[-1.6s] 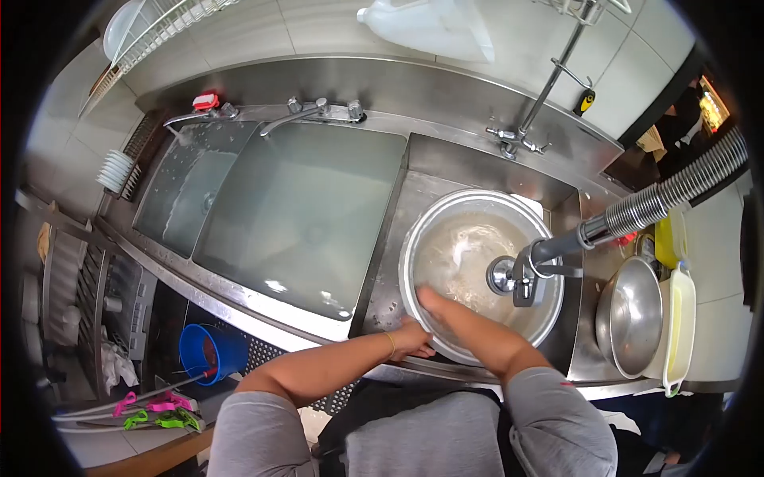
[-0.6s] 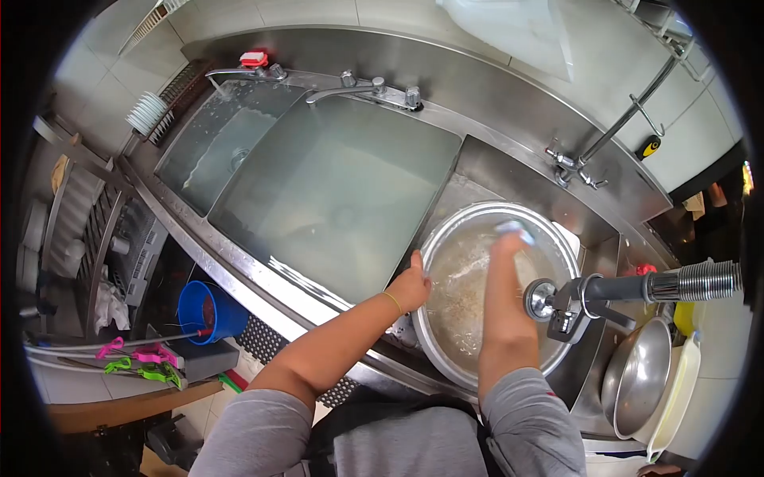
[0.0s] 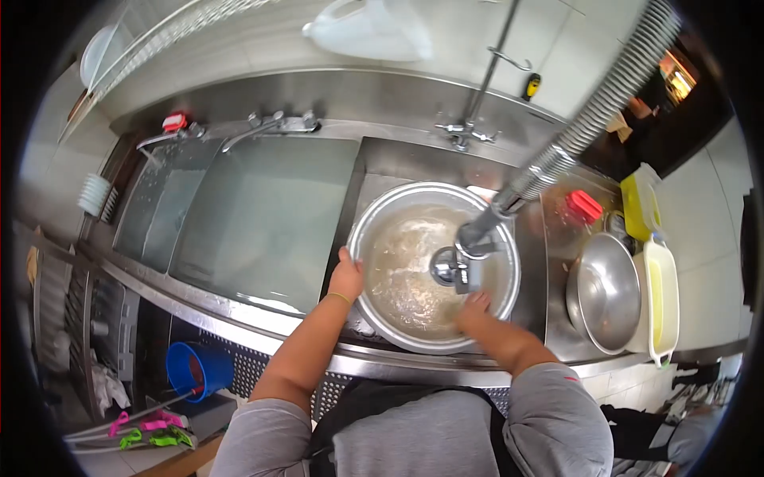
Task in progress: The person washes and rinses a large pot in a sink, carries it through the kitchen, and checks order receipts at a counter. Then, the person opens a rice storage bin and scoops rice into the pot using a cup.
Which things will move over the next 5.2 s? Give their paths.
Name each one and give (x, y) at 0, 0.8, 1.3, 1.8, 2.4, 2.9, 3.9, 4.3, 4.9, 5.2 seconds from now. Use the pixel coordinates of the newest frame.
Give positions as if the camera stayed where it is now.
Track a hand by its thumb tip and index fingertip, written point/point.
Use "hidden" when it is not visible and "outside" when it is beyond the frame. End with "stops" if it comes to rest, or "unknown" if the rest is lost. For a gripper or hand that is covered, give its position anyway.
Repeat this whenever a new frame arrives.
blue-green scouring sponge: (517, 275) (656, 264) (660, 305) stops
left hand: (358, 261)/(342, 248) (430, 246)/(435, 247) (331, 245)/(315, 228) (322, 233)/(332, 229) (338, 189)/(348, 185) (305, 207)/(310, 206) (266, 217)/(251, 210) (304, 203)/(313, 207) (264, 220)/(253, 218) (289, 206)/(295, 211)
right hand: (450, 313)/(464, 298) (649, 272)/(662, 260) (502, 302)/(498, 292) (372, 233)/(366, 237) (385, 206)/(384, 205) (340, 296)/(358, 266) (343, 234)/(351, 234) (391, 319)/(399, 326) (345, 269)/(353, 261) (384, 318)/(396, 326)

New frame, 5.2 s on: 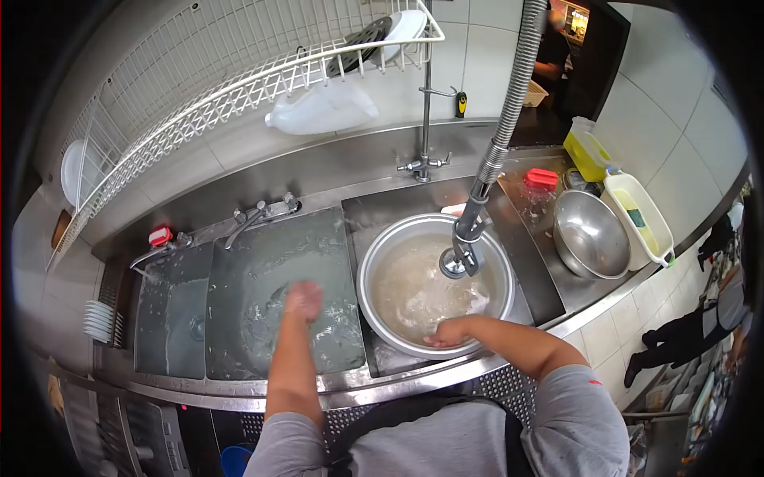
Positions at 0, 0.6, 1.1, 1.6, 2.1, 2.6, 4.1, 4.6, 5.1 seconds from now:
large aluminum pot: (436, 286) (436, 283) (436, 284) (435, 285) (456, 272) (521, 236) (445, 282) (442, 278) (434, 264)
left hand: (302, 283)/(309, 285) (277, 304)/(264, 306) (367, 238)/(378, 239) (395, 326)/(371, 318) (389, 315)/(389, 314) (479, 301)/(487, 305) (451, 259)/(454, 260) (388, 309)/(376, 301) (383, 289)/(377, 280)
right hand: (423, 341)/(435, 345) (387, 346)/(385, 322) (386, 256)/(380, 259) (488, 289)/(495, 273) (519, 248)/(518, 243) (520, 202)/(527, 182) (488, 276)/(489, 266) (449, 252)/(440, 251) (471, 266)/(473, 262)

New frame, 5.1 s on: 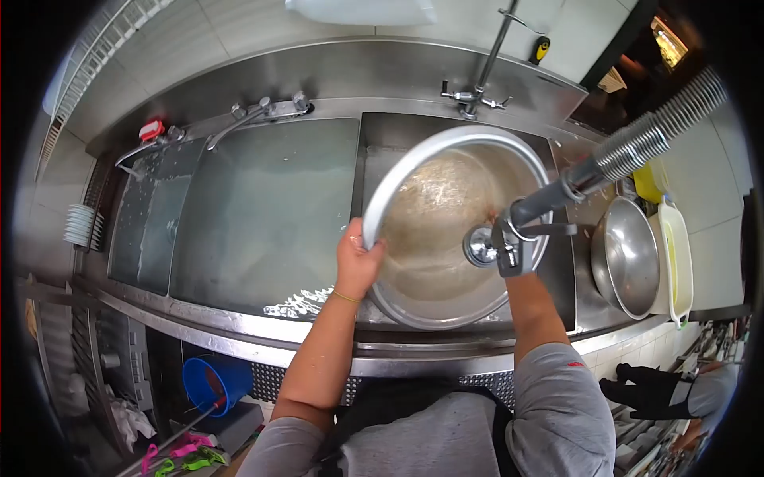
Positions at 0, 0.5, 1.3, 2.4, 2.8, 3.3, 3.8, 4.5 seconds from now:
large aluminum pot: (456, 227) (441, 217) (458, 230) (455, 231) (448, 225) (432, 224) (431, 220) (419, 215)
left hand: (382, 241)/(378, 227) (376, 235)/(371, 226) (382, 239)/(376, 220) (383, 241)/(377, 219) (383, 238)/(378, 219) (369, 241)/(365, 224) (367, 242)/(363, 223) (370, 239)/(363, 218)
right hand: (493, 235)/(495, 230) (380, 251)/(371, 247) (391, 275)/(392, 279) (443, 275)/(443, 270) (437, 254)/(435, 257) (387, 258)/(380, 246) (402, 245)/(400, 235) (428, 191)/(429, 186)

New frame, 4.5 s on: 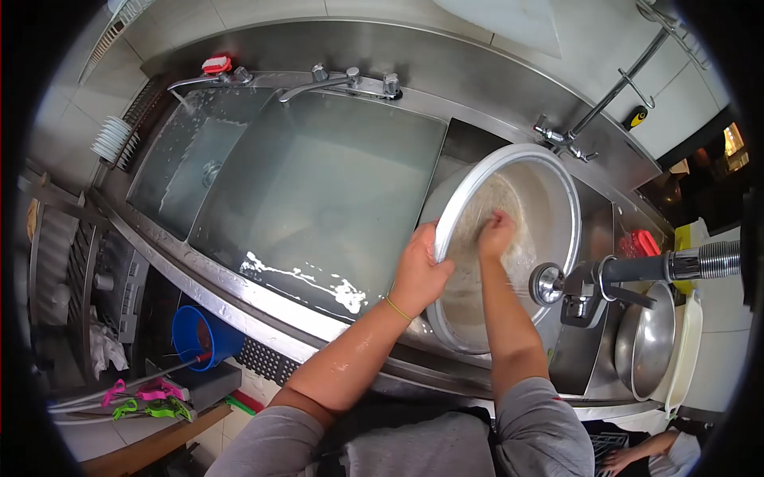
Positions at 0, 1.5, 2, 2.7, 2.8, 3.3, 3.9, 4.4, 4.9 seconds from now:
large aluminum pot: (499, 248) (494, 249) (500, 253) (508, 257) (508, 259) (517, 265) (660, 312) (673, 318) (688, 361)
left hand: (443, 257)/(442, 233) (441, 258)/(435, 238) (440, 254)/(437, 235) (439, 256)/(440, 233) (439, 256)/(440, 233) (434, 256)/(433, 237) (546, 306)/(550, 313) (575, 316)/(574, 327) (606, 339)/(601, 343)
right hand: (495, 220)/(496, 215) (507, 196)/(508, 194) (497, 292)/(496, 286) (435, 261)/(426, 254) (457, 307)/(459, 291) (586, 301)/(592, 298) (725, 331)/(731, 319) unknown

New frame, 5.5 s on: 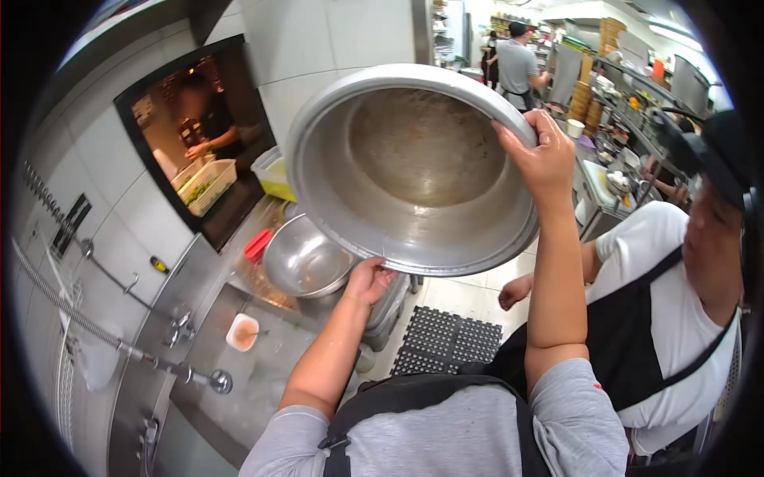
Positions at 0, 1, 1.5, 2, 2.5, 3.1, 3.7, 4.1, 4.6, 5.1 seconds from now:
large aluminum pot: (418, 169) (494, 195) (506, 197) (497, 167) (472, 155) (444, 137) (472, 111) (498, 92) (500, 92) (506, 84)
left hand: (379, 258)/(387, 254) (483, 167)/(496, 178) (500, 188)/(501, 191) (481, 155)/(482, 159) (467, 148)/(466, 154) (437, 133)/(431, 137) (471, 115)/(466, 115) (494, 96)/(495, 96) (479, 80)/(478, 77) (476, 79)/(475, 78)
right hand: (500, 128)/(523, 128) (502, 190)/(511, 187) (550, 223)/(551, 227) (554, 275)/(556, 279) (555, 241)/(554, 245) (494, 122)/(496, 125) (495, 118)/(497, 123) (505, 99)/(501, 105) (506, 95)/(504, 98) (510, 84)/(509, 86)

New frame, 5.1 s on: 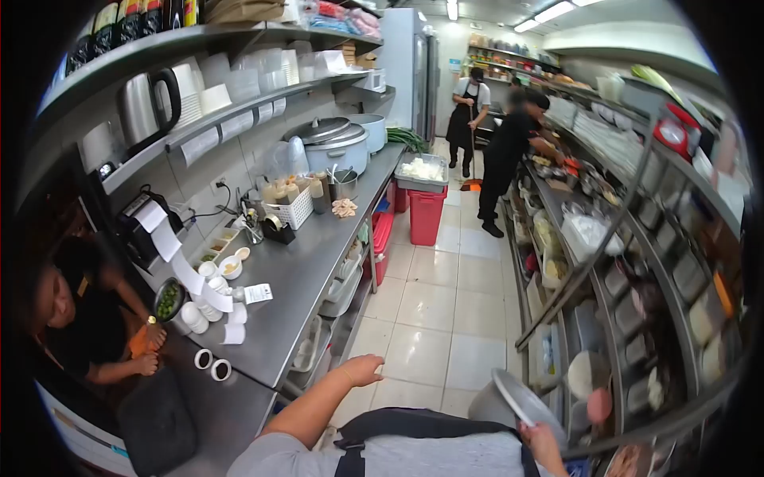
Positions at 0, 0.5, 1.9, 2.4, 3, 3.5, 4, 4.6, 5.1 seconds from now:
large aluminum pot: (513, 411) (478, 254) (362, 101) (358, 114) (358, 118) hidden hidden hidden hidden
left hand: (380, 378)/(380, 363) (356, 271)/(352, 265) (357, 198)/(351, 199) (435, 288)/(439, 295) (439, 298)/(442, 306) (476, 335)/(481, 341) (515, 346)/(519, 349) (544, 383)/(546, 381) (635, 453)/(645, 455)
right hand: (528, 430)/(522, 431) (503, 264)/(494, 269) (363, 107)/(360, 101) (364, 122)/(358, 113) (352, 93)/(349, 95) (328, 114)/(327, 122) (327, 430)/(325, 444) (643, 456)/(652, 457) (691, 428)/(696, 426)

